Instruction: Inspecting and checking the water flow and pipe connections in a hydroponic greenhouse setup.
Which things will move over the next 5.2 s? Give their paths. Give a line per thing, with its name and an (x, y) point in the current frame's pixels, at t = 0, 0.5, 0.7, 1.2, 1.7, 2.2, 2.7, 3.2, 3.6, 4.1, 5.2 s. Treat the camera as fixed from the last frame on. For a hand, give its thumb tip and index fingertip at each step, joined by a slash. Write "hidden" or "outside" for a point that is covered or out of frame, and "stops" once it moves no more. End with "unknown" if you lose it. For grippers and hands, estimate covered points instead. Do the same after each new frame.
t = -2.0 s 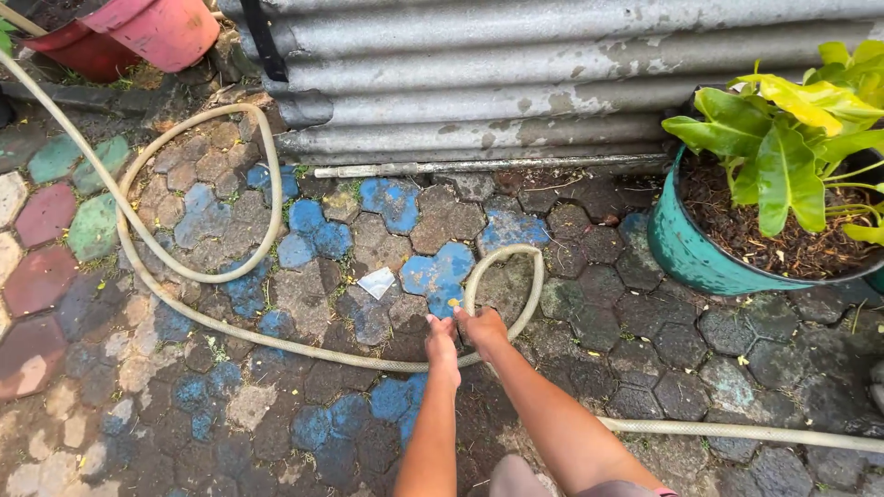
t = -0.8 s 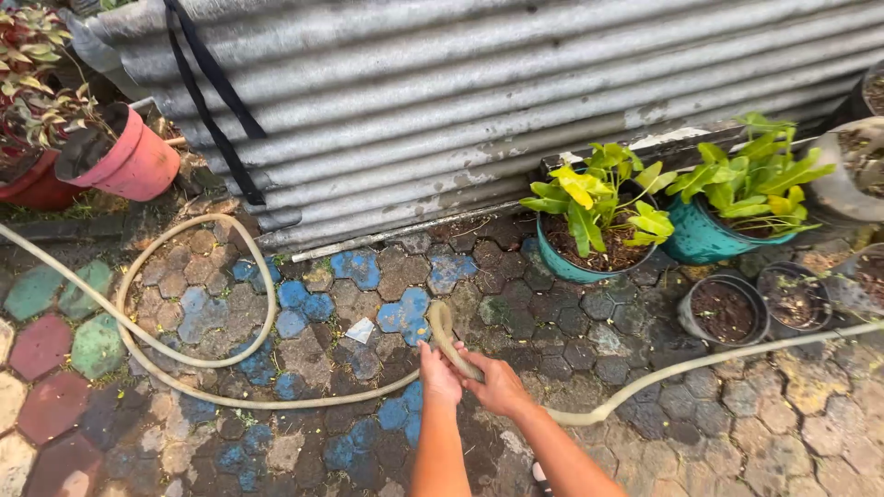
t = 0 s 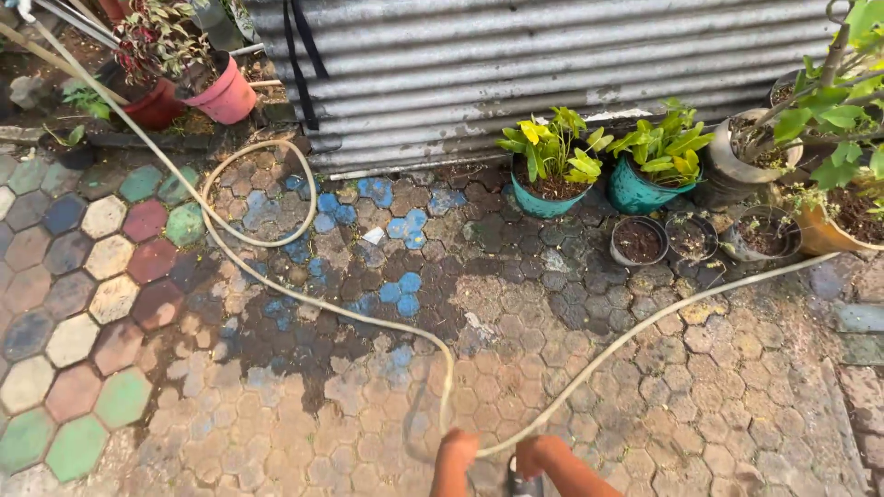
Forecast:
beige garden hose: (477, 453) (430, 446) stops
left hand: (472, 429)/(469, 441) (455, 427)/(485, 420) (442, 459)/(490, 436) (552, 449)/(570, 406) (690, 467)/(708, 414) (763, 358)/(782, 328) outside outside outside outside outside
right hand: (532, 479)/(529, 471) (467, 414)/(477, 393) (469, 456)/(474, 433) (619, 447)/(601, 435) (730, 433)/(705, 397) (821, 337)/(770, 304) outside outside outside outside outside

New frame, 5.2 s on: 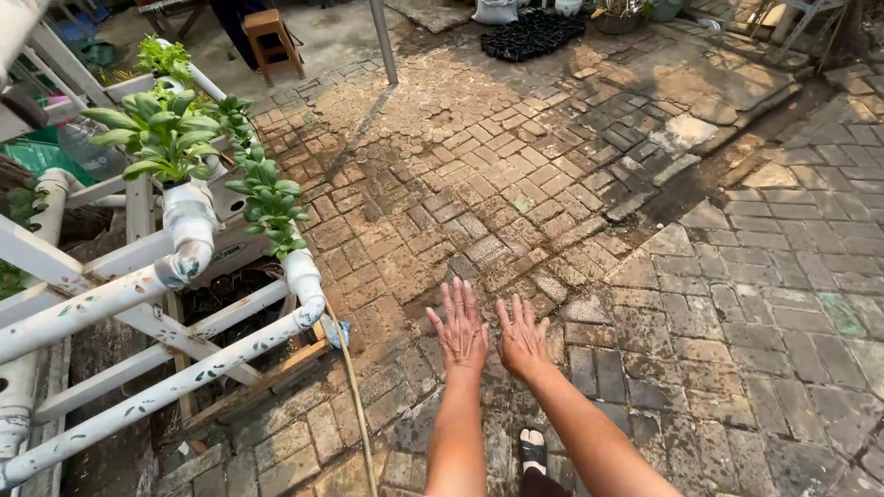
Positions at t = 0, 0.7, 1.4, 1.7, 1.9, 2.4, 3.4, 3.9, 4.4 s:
left hand: (489, 322)/(465, 279) (406, 163)/(384, 143) (330, 69)/(309, 60) (324, 59)/(305, 50) (308, 44)/(290, 33) (266, 18)/(249, 12) outside (151, 5)/(136, 3) outside
right hand: (503, 335)/(502, 300) (414, 169)/(413, 145) (344, 69)/(336, 51) (331, 67)/(324, 51) (320, 51)/(310, 36) (277, 27)/(270, 12) (193, 8)/outside (166, 11)/(157, 5) outside

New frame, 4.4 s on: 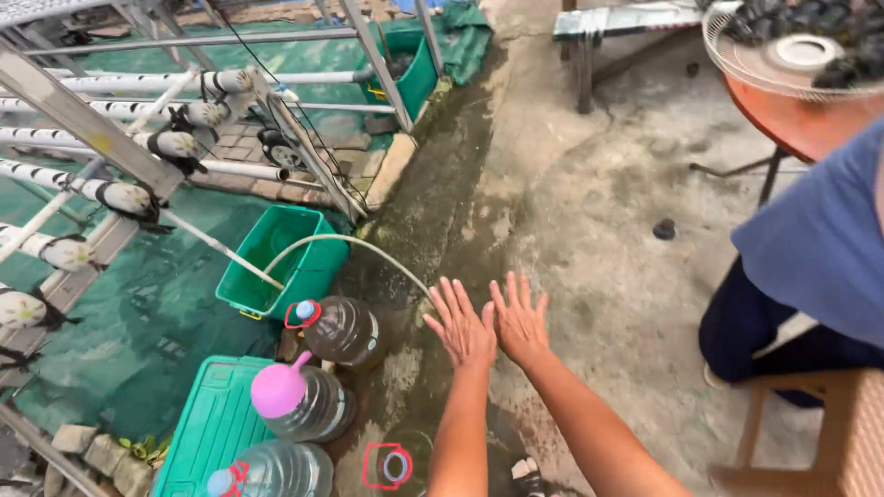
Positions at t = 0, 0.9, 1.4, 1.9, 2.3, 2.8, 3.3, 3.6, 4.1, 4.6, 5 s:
left hand: (484, 292)/(449, 273) (380, 137)/(352, 139) (320, 150)/(305, 164) (271, 151)/(253, 169) (273, 167)/(260, 187) (292, 182)/(285, 202) (265, 170)/(244, 186) (281, 168)/(263, 181) (299, 152)/(275, 161) (340, 120)/(313, 124) (343, 122)/(315, 126)
right hand: (492, 306)/(493, 277) (405, 153)/(388, 134) (350, 149)/(337, 135) (301, 144)/(279, 135) (301, 154)/(279, 148) (295, 164)/(277, 158) (283, 153)/(262, 143) (304, 150)/(296, 145) (322, 139)/(312, 133) (356, 98)/(343, 89) (360, 107)/(346, 99)

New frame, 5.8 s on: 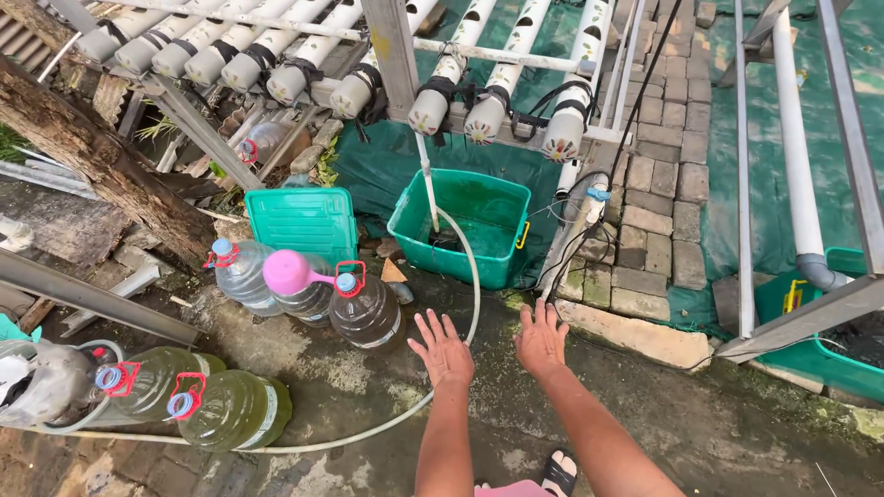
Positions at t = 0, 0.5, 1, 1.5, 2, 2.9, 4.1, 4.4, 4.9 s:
left hand: (463, 345)/(442, 315) (459, 335)/(437, 300) (496, 318)/(480, 280) (533, 330)/(522, 290) (615, 321)/(606, 289) (734, 218)/(724, 189) outside outside outside
right hand: (518, 337)/(526, 304) (513, 335)/(524, 301) (544, 325)/(563, 291) (578, 345)/(599, 318) (655, 329)/(677, 304) (748, 220)/(768, 195) outside outside outside

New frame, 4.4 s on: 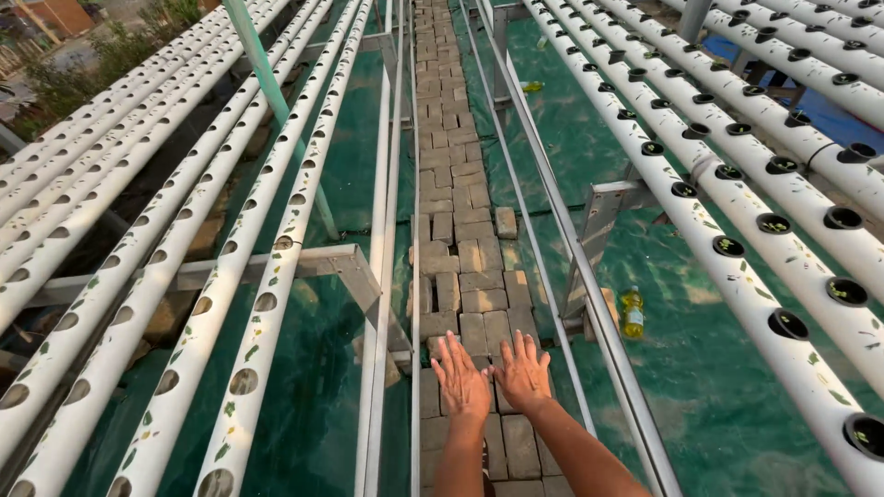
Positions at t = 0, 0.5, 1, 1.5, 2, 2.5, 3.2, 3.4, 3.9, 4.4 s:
left hand: (485, 373)/(455, 343) (453, 229)/(435, 201) (444, 121)/(427, 106) (439, 82)/(426, 67) (442, 45)/(435, 30) (433, 16)/(426, 4) outside outside outside outside
right hand: (493, 363)/(506, 336) (462, 230)/(470, 204) (469, 124)/(468, 104) (451, 71)/(451, 53) (451, 47)/(453, 33) (442, 18)/(442, 7) outside outside outside outside

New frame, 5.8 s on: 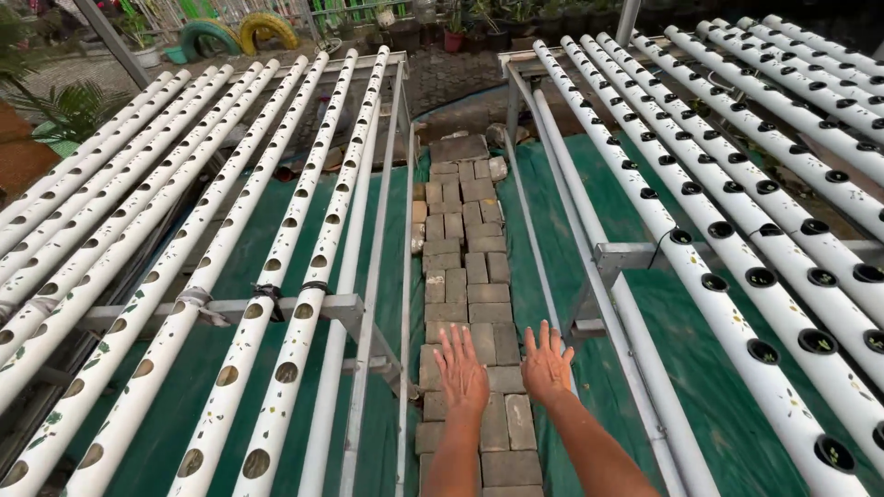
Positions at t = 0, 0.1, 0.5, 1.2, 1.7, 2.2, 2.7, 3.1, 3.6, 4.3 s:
left hand: (480, 366)/(461, 326) (481, 349)/(461, 312) (457, 231)/(445, 202) (455, 133)/(444, 114) (469, 99)/(462, 82) (443, 75)/(440, 58) (424, 51)/(413, 39) (397, 45)/(386, 34) (388, 38)/(375, 30) (389, 41)/(377, 36)
right hand: (523, 370)/(528, 332) (515, 345)/(519, 310) (496, 233)/(500, 206) (472, 135)/(474, 117) (482, 99)/(484, 85) (459, 76)/(458, 62) (427, 55)/(422, 45) (403, 39)/(399, 26) (397, 31)/(393, 16) (395, 33)/(388, 18)

